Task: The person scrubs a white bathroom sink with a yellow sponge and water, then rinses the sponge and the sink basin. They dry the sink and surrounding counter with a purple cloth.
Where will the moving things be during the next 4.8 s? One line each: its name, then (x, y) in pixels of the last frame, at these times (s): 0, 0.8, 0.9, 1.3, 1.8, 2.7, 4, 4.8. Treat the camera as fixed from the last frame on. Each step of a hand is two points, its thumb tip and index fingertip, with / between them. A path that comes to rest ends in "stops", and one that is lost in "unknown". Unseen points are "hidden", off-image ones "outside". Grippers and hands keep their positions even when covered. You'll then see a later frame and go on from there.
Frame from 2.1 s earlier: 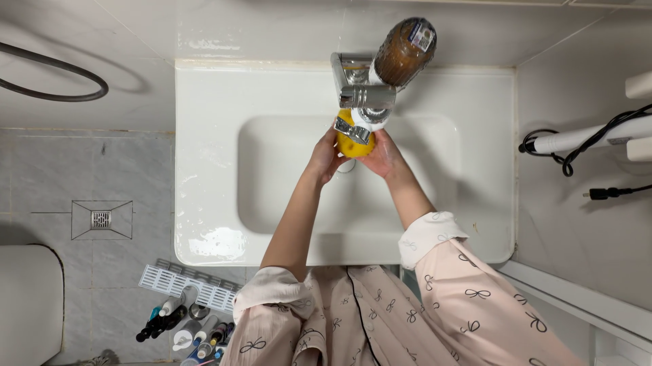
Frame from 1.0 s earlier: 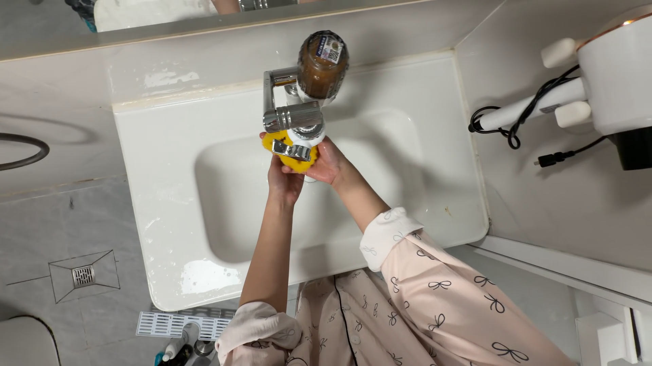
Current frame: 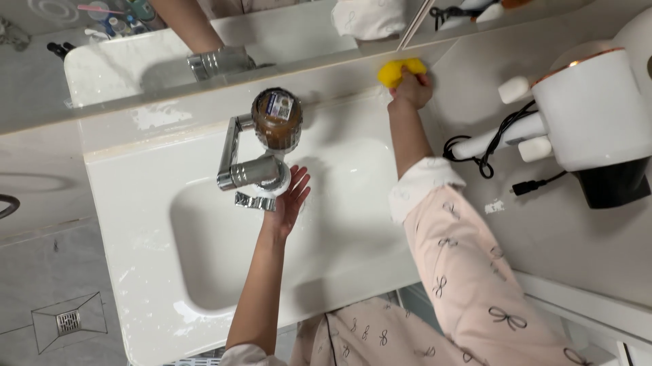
yellow sponge: (400, 71) (389, 79) (344, 147) (306, 195) (362, 89) (322, 95) (372, 81) (295, 137)
left hand: (280, 172)/(295, 166) (268, 180)/(276, 172) (268, 180)/(276, 172) (265, 181)/(270, 173) (260, 179)/(265, 170) (266, 182)/(282, 173) (264, 182)/(273, 171) (265, 182)/(268, 176)
right hand: (410, 63)/(421, 62) (389, 78)/(400, 65) (347, 154)/(348, 142) (305, 196)/(301, 175) (363, 92)/(377, 75) (329, 96)/(319, 88) (369, 91)/(375, 77) (316, 146)/(303, 136)

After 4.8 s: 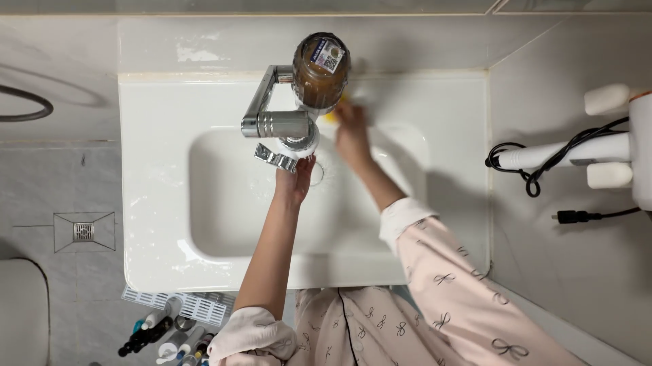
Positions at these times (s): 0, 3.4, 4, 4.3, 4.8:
yellow sponge: (335, 111) hidden (310, 160) (191, 178) (188, 78)
left hand: (294, 147)/(299, 143) (154, 143)/(175, 134) (256, 170)/(271, 159) (167, 166)/(164, 145) (105, 169)/(102, 146)
right hand: (354, 125)/(344, 111) (268, 12)/(283, 8) (311, 167)/(324, 150) (190, 189)/(181, 175) (195, 83)/(197, 76)

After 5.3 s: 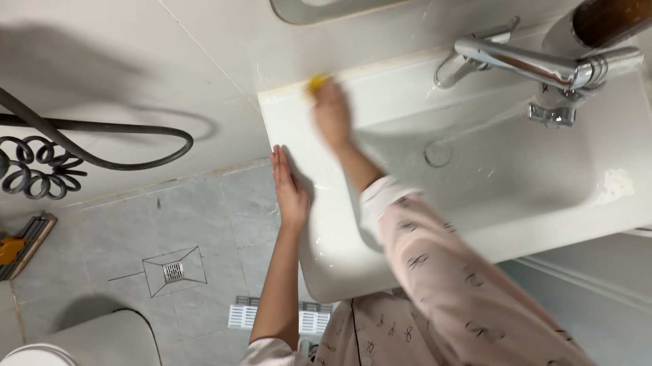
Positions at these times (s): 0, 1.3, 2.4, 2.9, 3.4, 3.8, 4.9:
yellow sponge: (318, 84) (357, 164) (323, 97) (306, 278) (385, 236) (497, 229) (602, 171)
left hand: (289, 179)/(280, 149) (294, 282)/(294, 252) (306, 279)/(293, 259) (303, 267)/(296, 251) (319, 261)/(301, 242) (386, 262)/(373, 236) (524, 207)/(506, 189)
right hand: (323, 99)/(325, 81) (348, 185)/(353, 169) (332, 104)/(331, 92) (323, 278)/(311, 268) (388, 249)/(387, 233) (503, 235)/(497, 220) (618, 190)/(611, 171)

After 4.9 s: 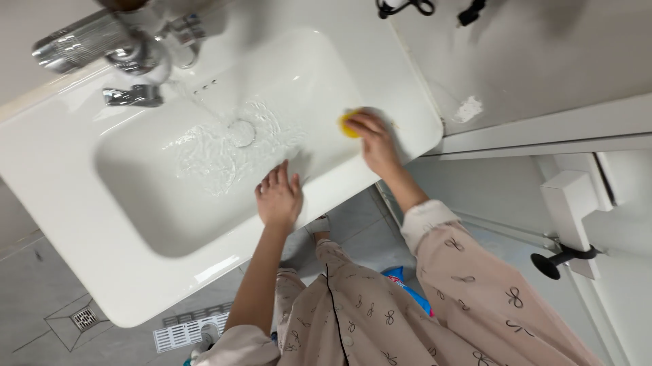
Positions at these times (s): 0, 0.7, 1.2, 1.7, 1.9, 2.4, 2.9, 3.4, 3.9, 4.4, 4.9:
yellow sponge: (350, 124) (428, 118) (387, 40) outside (250, 46) (321, 127) (269, 123) (229, 172) (158, 266) (189, 258) (71, 172)
left hand: (298, 177)/(286, 162) (294, 178)/(291, 170) (296, 180)/(293, 172) (293, 180)/(290, 173) (294, 181)/(290, 175) (251, 198)/(250, 179) (115, 273)/(90, 265) (116, 276)/(97, 262) (109, 294)/(124, 266) (101, 293)/(128, 256) (84, 309)/(110, 270)
right hand: (373, 137)/(354, 122) (417, 136)/(429, 112) (374, 53)/(369, 26) outside (270, 58)/(255, 43) (324, 138)/(318, 125) (278, 142)/(279, 130) (230, 175)/(228, 163) (170, 269)/(143, 266) (200, 264)/(182, 268) (79, 177)/(72, 168)

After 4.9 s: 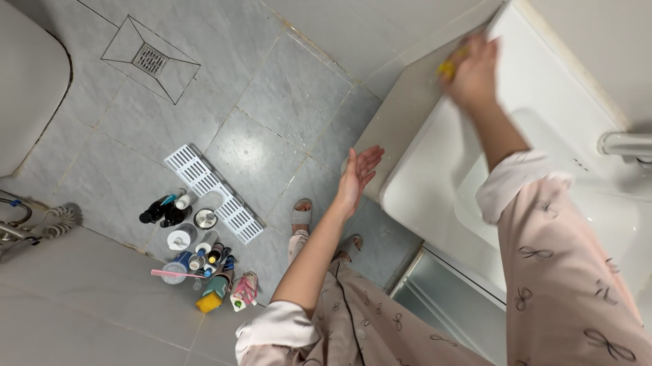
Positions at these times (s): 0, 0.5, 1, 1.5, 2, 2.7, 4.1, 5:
yellow sponge: (452, 64) (427, 110) (390, 199) (571, 363) outside (524, 238) (575, 211) (585, 39)
left hand: (348, 148)/(376, 146) (349, 140)/(370, 138) (381, 170)/(384, 152) (503, 266)/(505, 238) (525, 299)/(527, 269) (531, 228)/(519, 225) (599, 183)/(604, 180) (439, 130)/(449, 98)
right hand: (448, 74)/(457, 65) (431, 113)/(433, 107) (387, 222)/(384, 211) outside (584, 365)/outside (506, 249)/(525, 232) (581, 202)/(580, 187) (568, 44)/(600, 35)

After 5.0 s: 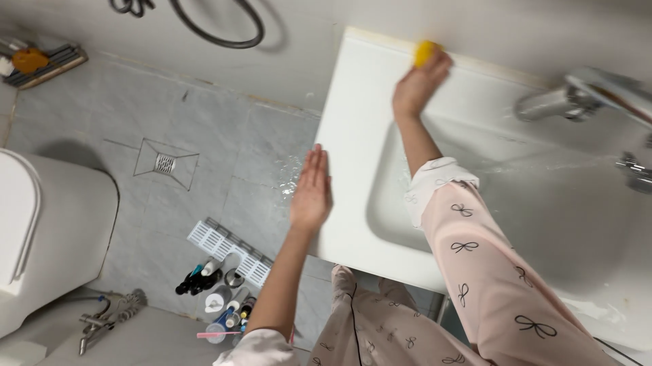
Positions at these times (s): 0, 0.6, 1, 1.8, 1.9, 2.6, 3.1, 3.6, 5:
yellow sponge: (426, 55) (320, 123) (347, 125) (492, 279) (571, 301) outside (531, 194) (512, 188) (531, 173)
left hand: (328, 178)/(322, 152) (309, 169)/(297, 145) (279, 175)/(287, 156) (463, 261)/(461, 236) (466, 264)/(459, 239) (497, 162)/(493, 153) (471, 168)/(469, 160) (478, 174)/(476, 173) (526, 156)/(534, 166)
right hand: (415, 63)/(435, 47) (337, 136)/(314, 127) (349, 140)/(365, 122) (488, 293)/(507, 274) (553, 308)/(588, 301) outside (515, 204)/(533, 185) (532, 190)/(522, 176) (559, 158)/(544, 163)

